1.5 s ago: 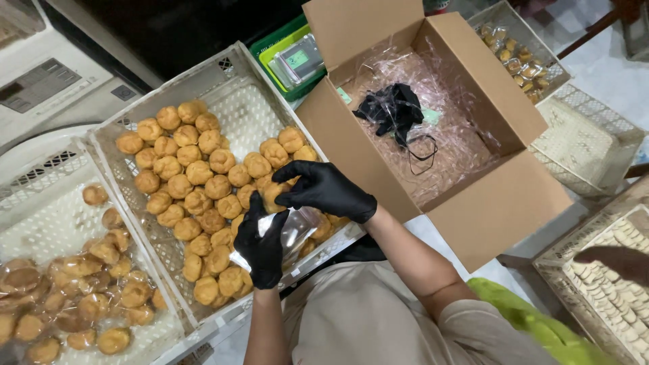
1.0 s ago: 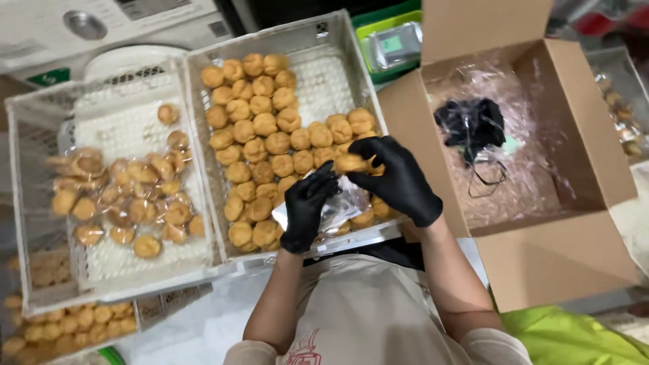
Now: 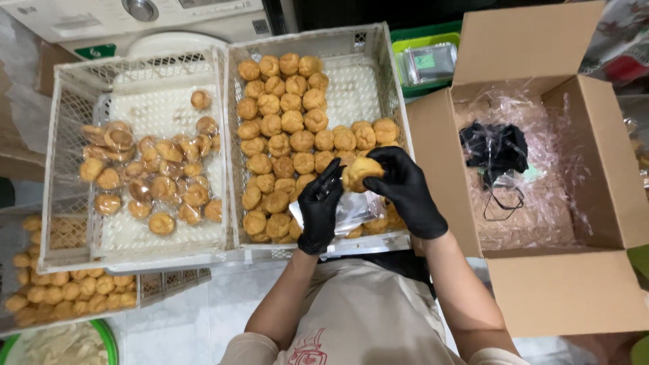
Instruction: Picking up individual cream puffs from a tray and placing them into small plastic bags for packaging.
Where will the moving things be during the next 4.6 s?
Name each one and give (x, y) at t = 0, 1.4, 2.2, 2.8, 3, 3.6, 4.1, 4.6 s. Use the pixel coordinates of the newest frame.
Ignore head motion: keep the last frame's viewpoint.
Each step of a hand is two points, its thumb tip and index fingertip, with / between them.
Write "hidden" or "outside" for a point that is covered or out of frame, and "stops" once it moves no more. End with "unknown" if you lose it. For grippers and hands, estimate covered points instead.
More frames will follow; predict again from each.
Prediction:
golden cream puff: (362, 173) (342, 177) (341, 206) (363, 218) (369, 224) (374, 227) (382, 232) (392, 230)
small clear plastic bag: (355, 200) (354, 200) (348, 213) (363, 213) (369, 217) (377, 218) (385, 225) (394, 225)
left hand: (349, 181)/(336, 163) (339, 193)/(327, 176) (357, 212)/(345, 190) (364, 197)/(360, 177) (376, 209)/(372, 183) (381, 216)/(377, 184) (392, 222)/(390, 193) (399, 223)/(401, 200)
right hand: (364, 178)/(376, 152) (345, 190)/(349, 166) (357, 201)/(353, 192) (356, 184)/(359, 173) (370, 180)/(373, 175) (379, 184)/(390, 178) (391, 191)/(403, 187) (401, 197)/(409, 197)

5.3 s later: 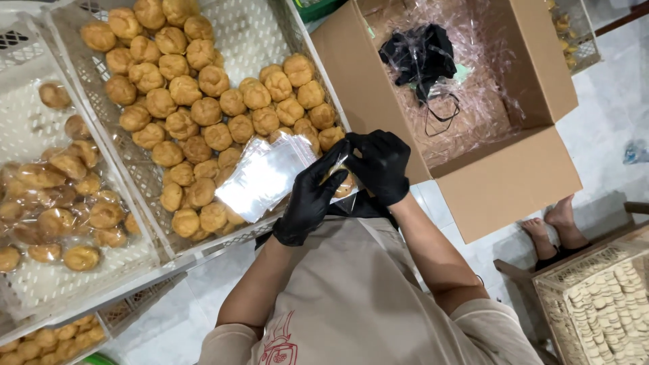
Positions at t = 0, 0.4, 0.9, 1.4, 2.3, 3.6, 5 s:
golden cream puff: (342, 182) (333, 182) (337, 176) (311, 167) (294, 183) hidden hidden
small clear plastic bag: (342, 177) (334, 174) (338, 167) (313, 160) (292, 178) hidden hidden
loose black gloves: (418, 57) (418, 57) (418, 57) (401, 29) (391, 37) stops
left hand: (348, 172)/(347, 147) (338, 173)/(302, 123) (338, 172)/(306, 122) (303, 161)/(299, 125) (284, 174)/(283, 155) (259, 167)/(227, 137) (274, 156)/(261, 147)
right hand: (346, 141)/(357, 145) (458, 94)/(453, 87) (440, 38)/(447, 31) (415, 15)/(436, 18) (304, 163)/(297, 156) (243, 182)/(248, 178) (267, 193)/(277, 189)

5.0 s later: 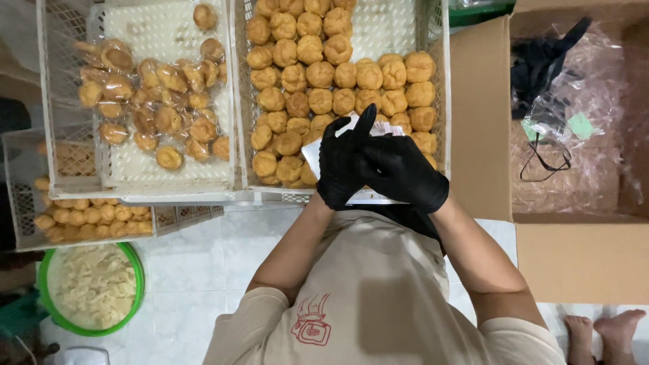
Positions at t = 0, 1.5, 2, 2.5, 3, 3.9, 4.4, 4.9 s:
golden cream puff: hidden (390, 136) (392, 120) (396, 137) (405, 149) (401, 141) (467, 112) (430, 148)
small clear plastic bag: hidden (353, 140) (353, 145) (370, 153) (390, 152) (388, 147) (389, 140) (390, 140)
left hand: (378, 136)/(370, 122) (344, 126)/(342, 119) (340, 133)/(335, 130) (381, 152)/(376, 132) (392, 165)/(387, 139) (391, 158)/(374, 124) (377, 144)/(368, 123) (379, 149)/(375, 134)
right hand: (361, 166)/(372, 166) (384, 131)/(384, 113) (389, 118)/(400, 96) (403, 138)/(407, 119) (411, 153)/(416, 139) (414, 143)/(423, 127) (470, 118)/(493, 89) (431, 149)/(426, 121)

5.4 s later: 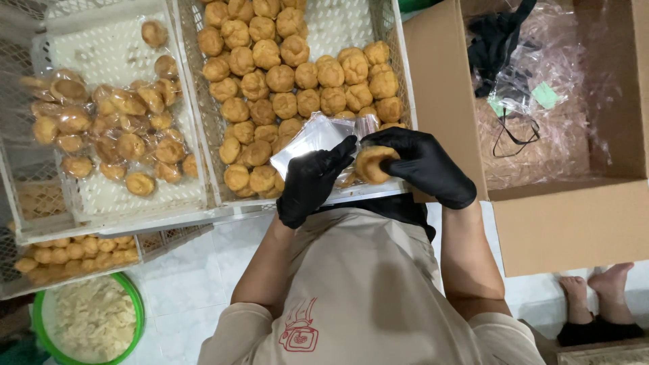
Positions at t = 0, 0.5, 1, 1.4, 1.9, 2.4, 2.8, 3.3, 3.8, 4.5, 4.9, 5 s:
golden cream puff: (375, 164) (381, 157) (381, 130) (365, 136) (360, 149) (360, 170) (380, 191) (374, 168) (355, 176) (143, 127) stops
small clear plastic bag: (351, 152) (348, 154) (354, 148) (351, 148) (355, 148) (361, 167) (383, 184) (376, 161) (356, 171) (143, 125) stops
left hand: (352, 162)/(351, 160) (347, 157)/(347, 143) (347, 151)/(340, 144) (351, 159)/(335, 138) (360, 160)/(350, 135) (378, 168)/(367, 139) (392, 175)/(388, 145) (361, 145)/(371, 123) (331, 159)/(339, 143) (201, 150)/(226, 103) (321, 151)/(302, 139) (317, 149)/(303, 140)
right hand: (374, 166)/(366, 143) (385, 156)/(378, 134) (369, 137)/(385, 106) (360, 142)/(370, 114) (373, 150)/(371, 134) (376, 158)/(378, 153) (414, 136)/(423, 134) (521, 108)/(509, 106) (366, 162)/(361, 149) (347, 136)/(347, 113) (336, 127)/(336, 116) (337, 106)/(337, 94)

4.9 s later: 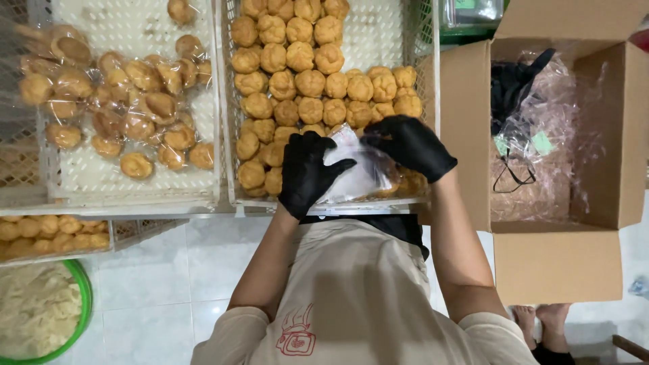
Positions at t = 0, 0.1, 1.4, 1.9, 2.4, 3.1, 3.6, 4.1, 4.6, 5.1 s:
golden cream puff: hidden hidden (366, 167) (375, 165) (390, 150) (395, 169) (391, 166) (405, 188) (409, 168) (397, 171)
small clear plastic bag: hidden hidden (334, 164) (348, 167) (362, 165) (372, 172) (392, 173) (409, 183) (412, 164) (397, 168)
left hand: (350, 161)/(333, 146) (345, 158)/(332, 147) (342, 150)/(332, 137) (357, 157)/(362, 138) (373, 163)/(375, 152) (391, 190)/(381, 150) (402, 171)/(399, 143) (421, 188)/(423, 156) (415, 171)/(415, 136) (391, 164)/(403, 146)
right hand: (371, 140)/(370, 129) (373, 120)/(373, 109) (373, 171)/(375, 143) (384, 167)/(389, 140) (400, 138)/(415, 135) (419, 167)/(422, 153) (432, 163)/(434, 160) (470, 157)/(490, 151) (533, 146)/(522, 142) (409, 161)/(413, 143)

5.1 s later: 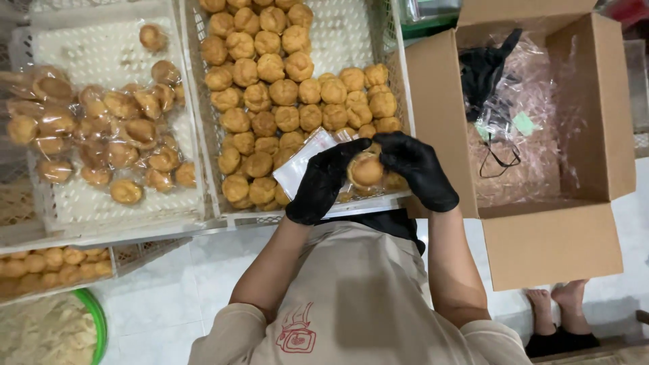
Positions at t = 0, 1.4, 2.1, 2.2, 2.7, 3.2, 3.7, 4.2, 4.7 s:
golden cream puff: (366, 170) (71, 211) stops
small clear plastic bag: (366, 167) (71, 208) stops
golden cream puff: hidden (342, 148) (336, 157) (337, 158) (350, 132) (356, 135) (347, 147) (340, 153) (343, 166)
small clear plastic bag: hidden (316, 161) (303, 147) (293, 139) (323, 152) (321, 155) (330, 162) (331, 168) (337, 174)
left hand: (358, 164)/(367, 146) (317, 150)/(309, 139) (292, 152)/(290, 145) (278, 140)/(278, 130) (318, 147)/(314, 144) (312, 146)/(307, 139) (331, 161)/(326, 141) (345, 170)/(325, 137) (358, 176)/(347, 150)
right hand: (378, 159)/(381, 141) (333, 150)/(327, 119) (326, 163)/(322, 143) (327, 162)/(325, 141) (348, 123)/(359, 101) (353, 124)/(361, 106) (356, 129)/(360, 125) (349, 159)/(346, 137) (356, 165)/(353, 158)

